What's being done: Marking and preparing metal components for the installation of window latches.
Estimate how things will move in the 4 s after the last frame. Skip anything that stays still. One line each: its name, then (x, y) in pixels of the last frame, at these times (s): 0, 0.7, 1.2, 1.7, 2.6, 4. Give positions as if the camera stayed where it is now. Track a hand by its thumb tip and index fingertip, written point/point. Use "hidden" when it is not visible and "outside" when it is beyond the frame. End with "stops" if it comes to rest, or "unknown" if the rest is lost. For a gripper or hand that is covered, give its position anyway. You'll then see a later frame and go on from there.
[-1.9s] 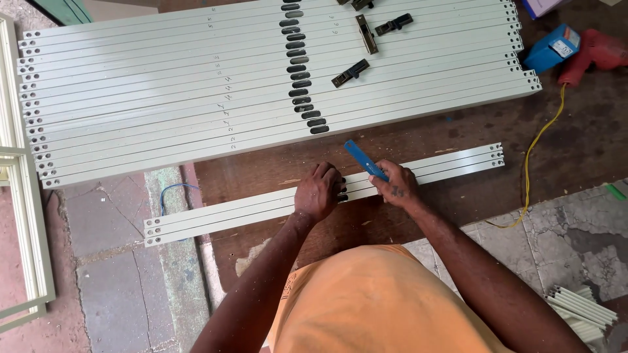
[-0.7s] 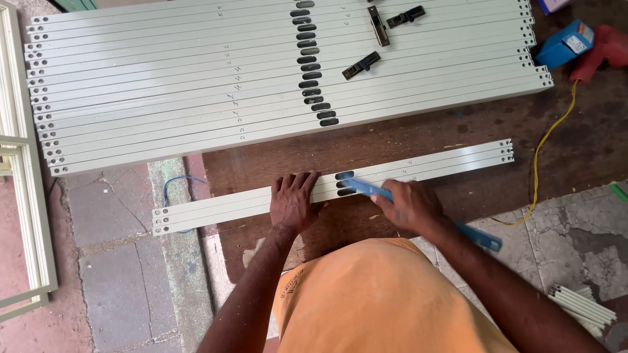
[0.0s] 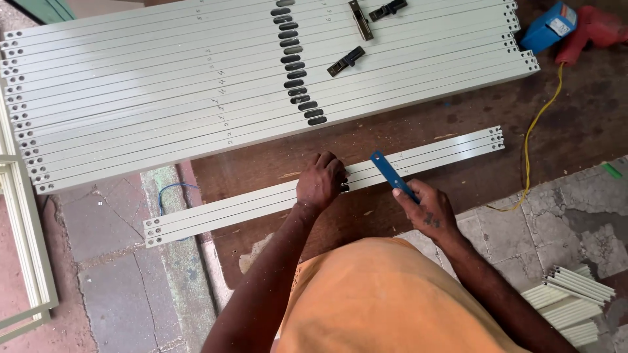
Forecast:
blue hacksaw blade: (407, 192) (403, 194) (405, 187) (405, 143) (403, 143) (405, 183)
left hand: (347, 177)/(339, 172) (342, 180)/(338, 170) (317, 207)/(306, 171) (316, 211)/(305, 179) (315, 209)/(305, 178) (337, 181)/(334, 181)
right hand: (396, 192)/(403, 203) (391, 195)/(400, 204) (377, 180)/(373, 174) (356, 177)/(364, 170) (353, 179)/(365, 176) (365, 164)/(374, 168)

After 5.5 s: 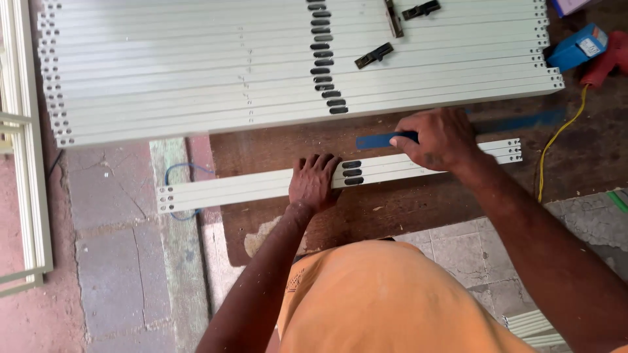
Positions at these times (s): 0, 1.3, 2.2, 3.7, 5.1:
blue hacksaw blade: (456, 129) (427, 189) (443, 139) (408, 141) (443, 135)
white slotted metal profile: (342, 165) (343, 140) (345, 152) stops
white slotted metal profile: (342, 174) (344, 156) (347, 170) (353, 173) (352, 174)
white slotted metal profile: (343, 182) (347, 180) (350, 189) (357, 193) (354, 193)
left hand: (339, 194)/(337, 157) (350, 160)/(330, 123) (334, 207)/(322, 149) (338, 212)/(330, 152) (337, 211)/(329, 153)
right hand: (392, 148)/(403, 149) (396, 172)/(403, 176) (390, 139)/(381, 132) (373, 161)/(374, 156) (380, 163)/(388, 165)

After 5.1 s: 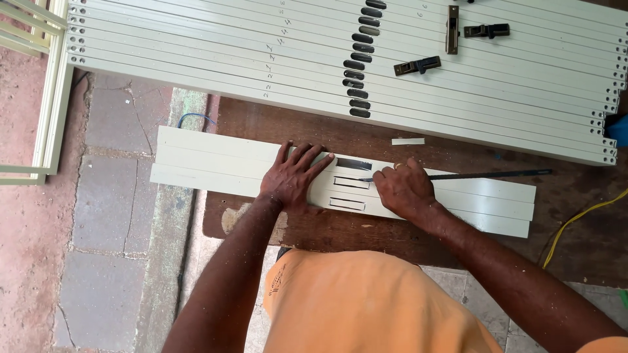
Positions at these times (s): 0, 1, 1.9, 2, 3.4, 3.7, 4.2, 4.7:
blue hacksaw blade: (453, 176) (430, 186) (410, 168) (407, 173) (426, 173) (433, 166) (431, 176) (440, 168)
right hand: (380, 182)/(387, 186) (381, 189)/(381, 190) (370, 190)/(361, 185) (368, 190)/(355, 183) (371, 196)/(368, 189) (380, 196)/(359, 182) (381, 188)/(363, 166) (380, 185)/(362, 167)

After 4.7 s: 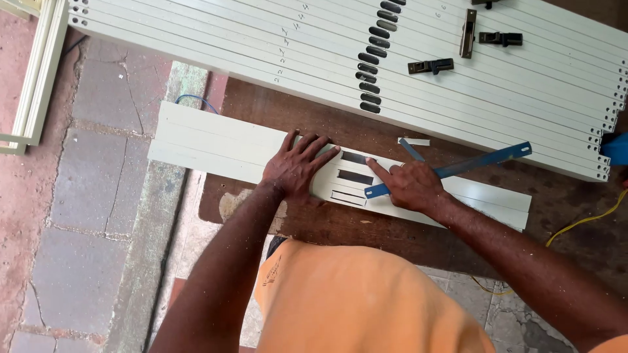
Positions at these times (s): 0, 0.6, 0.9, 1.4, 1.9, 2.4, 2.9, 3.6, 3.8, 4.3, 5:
blue hacksaw blade: (447, 171) (435, 168) (447, 164) (451, 189) (444, 172) (402, 216) (390, 215) (475, 188) (438, 207) (413, 210) (434, 204)
small white cut-out strip: (348, 198) (348, 198) (348, 198) (348, 198) (352, 199) (347, 199) (348, 200) (397, 141) stops
right hand: (386, 182)/(370, 163) (376, 180)/(359, 159) (389, 179)/(375, 160) (367, 200)/(380, 187) (367, 190)/(383, 191) (360, 209)/(364, 209) (349, 201)/(355, 205) (393, 167)/(407, 156) (372, 187)/(388, 165) (363, 216)/(358, 203) (386, 188)/(394, 186)

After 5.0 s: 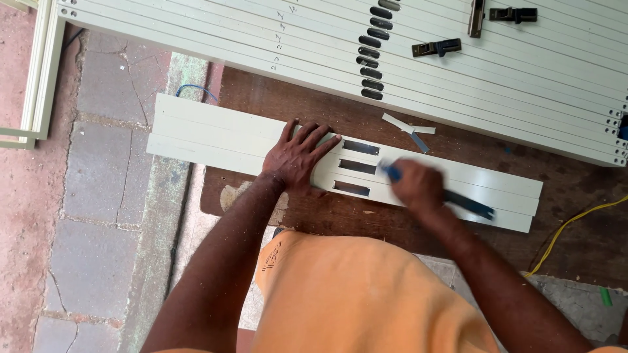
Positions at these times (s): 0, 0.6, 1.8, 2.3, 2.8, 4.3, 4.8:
blue hacksaw blade: (438, 191) (425, 203) (425, 205) (415, 216) (429, 201) (418, 210) (405, 210)
right hand: (387, 175)/(396, 173) (347, 186)/(355, 189) (351, 189)/(353, 192) (353, 199)/(353, 194) (348, 196)/(353, 193) stops

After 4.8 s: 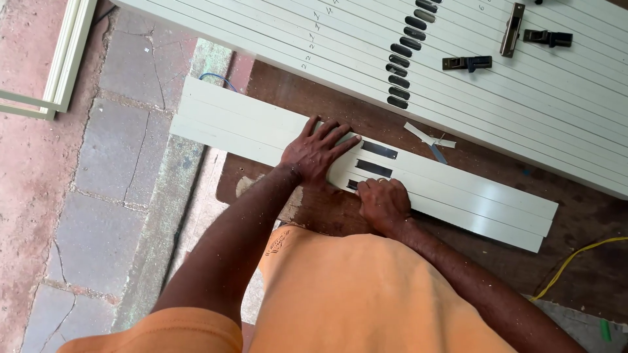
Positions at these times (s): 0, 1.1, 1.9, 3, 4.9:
blue hacksaw blade: (422, 217) (443, 214) (461, 146) (460, 140) (460, 140)
white slotted metal profile: (374, 149) (378, 147) (389, 142) (400, 140) (393, 135)
white slotted metal profile: (368, 167) (371, 166) (384, 160) (396, 160) (387, 154)
white slotted metal profile: (361, 187) (364, 185) (378, 182) (393, 183) (374, 178)
left hand: (336, 195)/(357, 136) (338, 193)/(360, 136) (349, 187)/(371, 126) (367, 163)/(378, 128) (352, 171)/(351, 158)
right hand: (365, 197)/(366, 196) (356, 207)/(365, 194) (416, 142)/(416, 123) (431, 160)/(430, 151) (393, 174)/(402, 170)

